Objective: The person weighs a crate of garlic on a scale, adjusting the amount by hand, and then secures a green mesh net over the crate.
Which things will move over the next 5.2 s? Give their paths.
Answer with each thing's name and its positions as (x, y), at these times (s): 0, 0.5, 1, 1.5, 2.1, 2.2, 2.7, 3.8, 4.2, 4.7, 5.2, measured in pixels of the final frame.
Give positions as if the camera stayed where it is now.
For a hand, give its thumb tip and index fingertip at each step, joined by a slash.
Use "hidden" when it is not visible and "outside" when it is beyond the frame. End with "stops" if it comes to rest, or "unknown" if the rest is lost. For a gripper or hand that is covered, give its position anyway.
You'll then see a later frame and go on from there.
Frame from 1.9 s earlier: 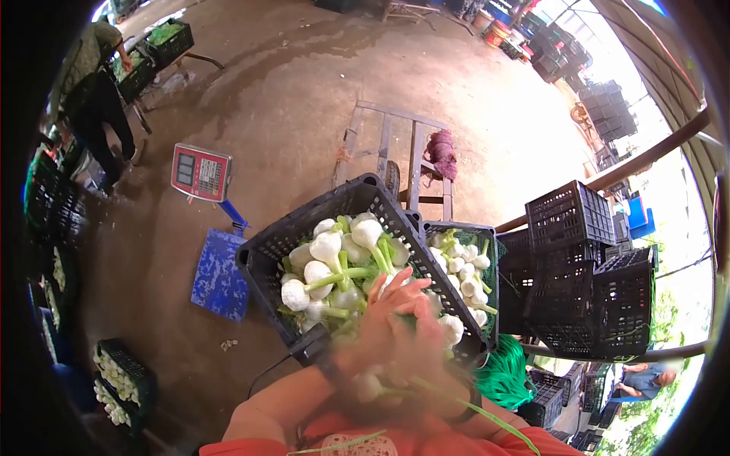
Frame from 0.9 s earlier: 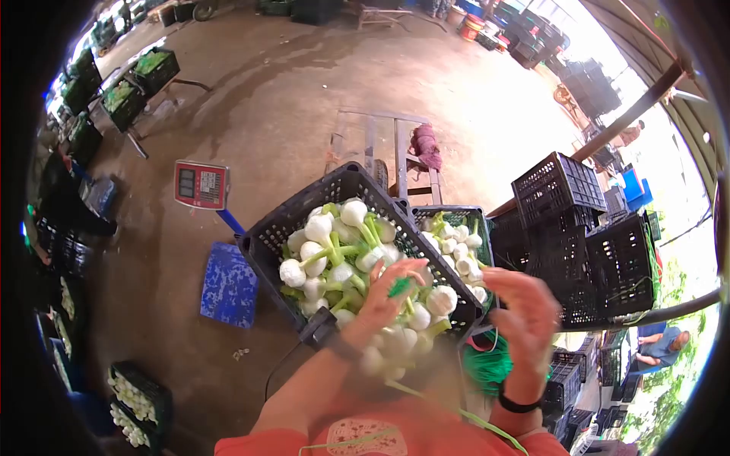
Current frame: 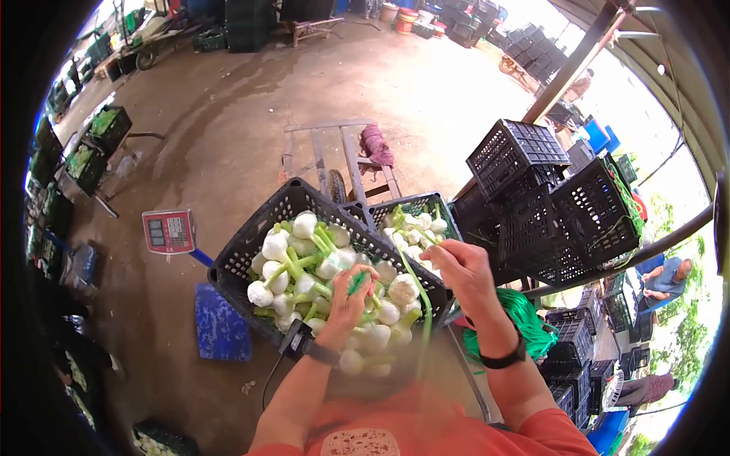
long thin green tying stem: (420, 291) (343, 258) (362, 291) (410, 286) (389, 246) (389, 286) (404, 292) (352, 258) (352, 245) (418, 257) hidden
left hand: (370, 274)/(376, 280) (375, 282)/(381, 277) (364, 283)/(368, 273) (374, 284)/(380, 278) (371, 281)/(372, 260) (372, 282)/(376, 261) (367, 278)/(374, 280) (390, 282)/(384, 276) (394, 283)/(387, 273) (368, 285)/(372, 281) (378, 287)/(378, 279)
right hand: (434, 251)/(427, 261) (366, 237)/(363, 230) (369, 307)/(378, 300) (428, 235)/(411, 244) (408, 276)/(405, 278) (400, 281)/(399, 284) (430, 307)/(428, 317) (362, 329)/(367, 329) (306, 309)/(313, 295) (411, 240)/(421, 245) (299, 353)/(288, 345)

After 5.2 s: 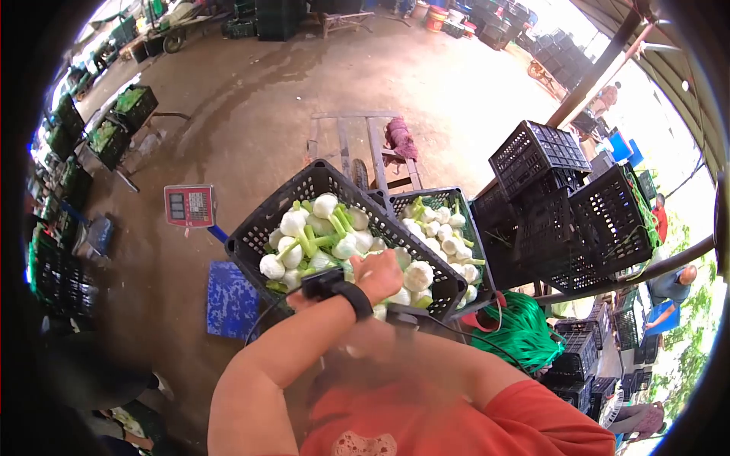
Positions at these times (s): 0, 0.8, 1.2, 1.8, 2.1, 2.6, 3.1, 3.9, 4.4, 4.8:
long thin green tying stem: hidden hidden hidden (421, 264) (397, 260) (398, 301) (393, 224) (383, 260) (410, 273) (397, 264)
left hand: (391, 271)/(392, 264) (391, 273)/(393, 266) (394, 266)/(395, 255) (382, 262)/(386, 260) (385, 262)/(390, 263) (383, 269)/(389, 268) (389, 286)/(402, 277) (386, 296)/(398, 281) stops
right hand: (306, 326)/(296, 316) (339, 330)/(341, 330) (336, 281)/(345, 271) (447, 259)/(452, 265) (430, 244)/(424, 247) (429, 293)/(431, 303) (413, 245)/(416, 257) (396, 256)/(377, 247) (392, 259)/(385, 255) (388, 261)/(384, 259)

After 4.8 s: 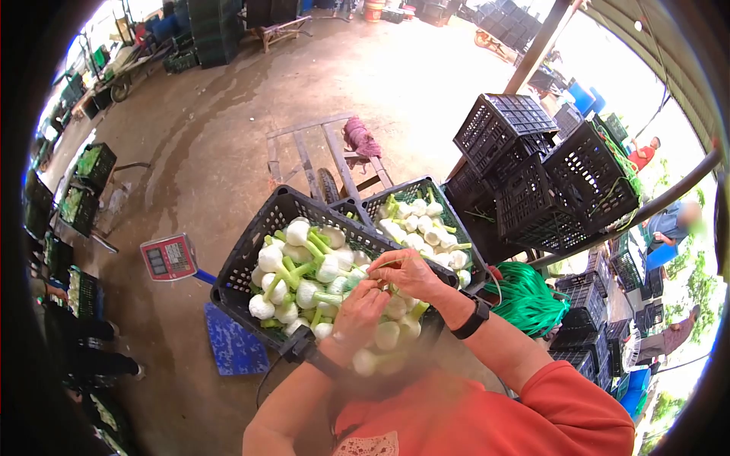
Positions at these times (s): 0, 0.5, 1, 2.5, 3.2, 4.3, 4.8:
green mesh net: (354, 282) (359, 286) (366, 300) stops
long thin green tying stem: (382, 277) (387, 274) (385, 274) (387, 267) (354, 298) (327, 292) (355, 240)
left hand: (380, 307)/(388, 294) (364, 290)/(358, 280) (370, 290)/(368, 284) (359, 285)/(360, 279) (266, 296)/(264, 295) (248, 264)/(247, 261) (336, 231)/(334, 214)
right hand: (373, 276)/(368, 275) (378, 278)/(376, 275) (375, 277)/(375, 277) (366, 275)/(370, 273) (434, 299)/(436, 298) (385, 270)/(383, 269) (353, 273)/(354, 281)

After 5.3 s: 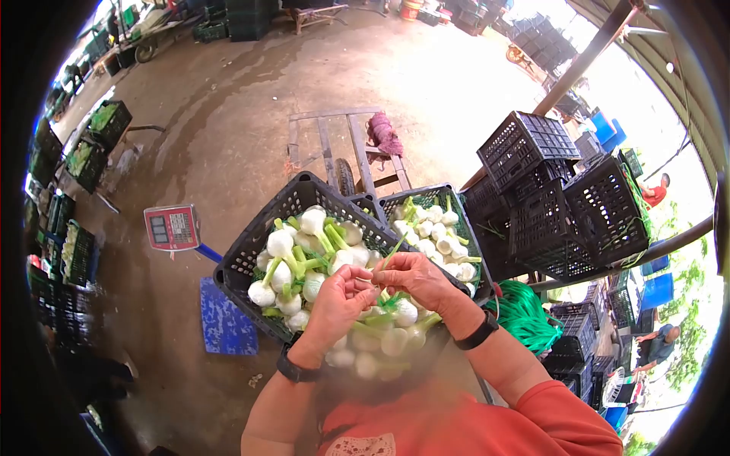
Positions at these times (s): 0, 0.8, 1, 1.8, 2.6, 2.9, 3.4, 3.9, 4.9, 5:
black plastic crate of garlic: (335, 276) (335, 276) (335, 276) (335, 276) (336, 284) (333, 284) (332, 283) (337, 284) (346, 289) (346, 288)
long thin green tying stem: (386, 262) (399, 297) (399, 294) (410, 294) (394, 327) stops
left hand: (377, 290)/(371, 280) (374, 281)/(375, 267) (375, 283)/(378, 268) (285, 324)/(290, 323) (273, 297)/(274, 293) (250, 271)/(249, 269) (251, 270)/(240, 267) (253, 281)/(242, 267) (283, 290)/(262, 272) (278, 327)/(249, 317)
right hand: (377, 273)/(376, 277) (379, 279)/(381, 278) (384, 279)/(386, 276) (424, 293)/(420, 286) (453, 296)/(451, 275) (449, 298)/(447, 281) (446, 297)/(443, 289) (449, 298)/(447, 292) (476, 295)/(476, 278) (474, 296)/(471, 283)

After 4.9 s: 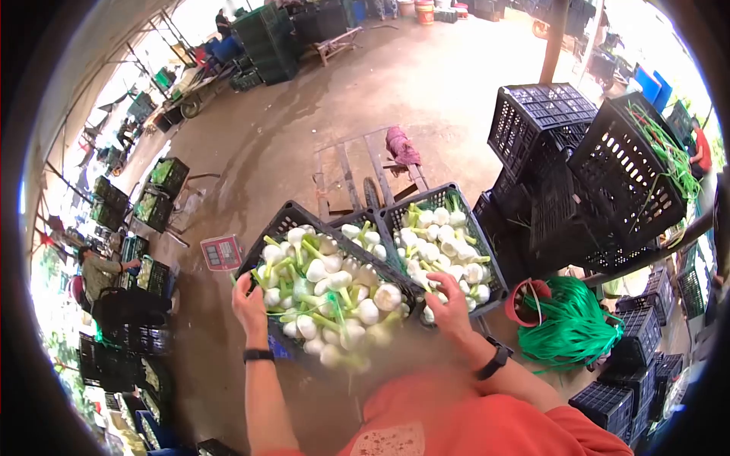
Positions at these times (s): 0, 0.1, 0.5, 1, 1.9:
black plastic crate of garlic: (324, 291) (323, 290) (325, 288) (330, 292) (315, 216)
left hand: (262, 288)/(248, 275) (262, 315)/(244, 307) (260, 265)/(245, 250) (263, 245)/(259, 251) (222, 230)/(231, 233)
right hand: (430, 297)/(429, 278) (432, 298)/(432, 285) (384, 368)/(384, 365) (374, 354)/(379, 351) (380, 178)/(379, 182)

